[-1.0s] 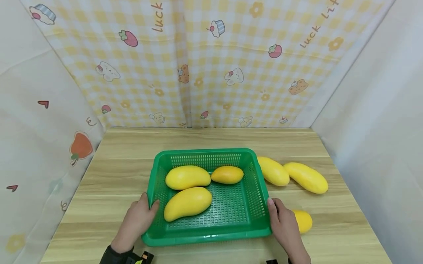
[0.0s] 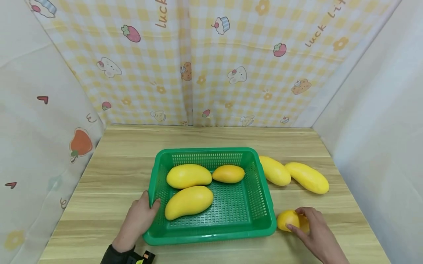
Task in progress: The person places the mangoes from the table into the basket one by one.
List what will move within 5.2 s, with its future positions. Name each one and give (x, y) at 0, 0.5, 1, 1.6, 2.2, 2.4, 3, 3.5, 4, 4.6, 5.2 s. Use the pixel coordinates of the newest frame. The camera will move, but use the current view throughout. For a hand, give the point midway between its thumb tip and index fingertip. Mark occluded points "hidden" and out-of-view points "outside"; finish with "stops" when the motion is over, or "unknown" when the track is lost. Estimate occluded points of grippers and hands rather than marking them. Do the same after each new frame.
small orange-yellow mango: (294, 221) (294, 222) (293, 219) (292, 219) (294, 207) (296, 200) (277, 186) (252, 185) (230, 185) (225, 187) (225, 189)
right hand: (290, 220) (289, 225) (291, 222) (290, 222) (295, 210) (297, 203) (278, 189) (251, 187) (231, 187) (223, 190) (223, 193)

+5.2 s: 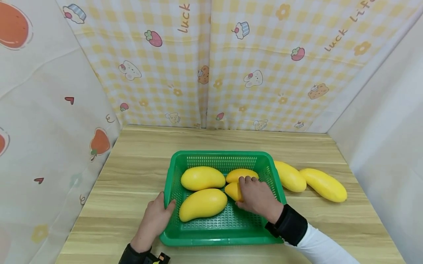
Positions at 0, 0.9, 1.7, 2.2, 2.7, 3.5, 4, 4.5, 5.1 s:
right hand: (238, 196) (236, 199) (233, 198) (234, 199) (241, 190) (295, 179) (286, 175) (282, 171) (281, 172)

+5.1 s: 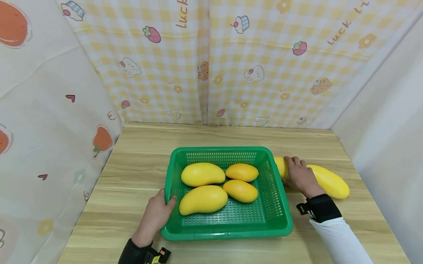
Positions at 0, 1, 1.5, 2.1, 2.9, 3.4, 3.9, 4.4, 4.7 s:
large yellow mango: (289, 170) (298, 163) (295, 158) (268, 171) (249, 193) (247, 205) (248, 211) stops
right hand: (283, 169) (297, 163) (295, 159) (267, 172) (246, 195) (244, 207) (244, 212) stops

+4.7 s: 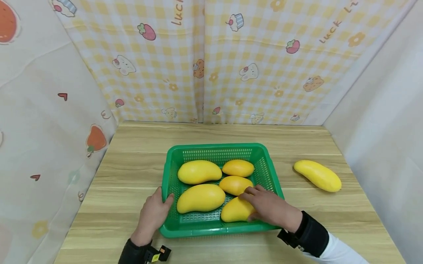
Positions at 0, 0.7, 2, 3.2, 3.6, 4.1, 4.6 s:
long yellow mango: (319, 175) (319, 175) (316, 174) (316, 173) (316, 173) (313, 176) (311, 161)
right hand: (242, 211) (251, 199) (309, 172) (318, 174) (316, 175) (315, 177) (314, 165)

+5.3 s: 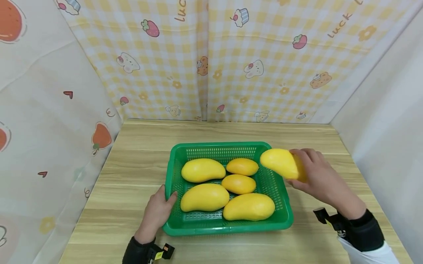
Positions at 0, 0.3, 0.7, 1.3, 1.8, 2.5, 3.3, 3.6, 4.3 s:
long yellow mango: (287, 165) (271, 173) (249, 181) (227, 191) (213, 204) (206, 210) (199, 212) stops
right hand: (290, 168) (272, 174) (250, 183) (227, 193) (212, 206) (206, 213) (195, 216) (195, 215) (241, 190)

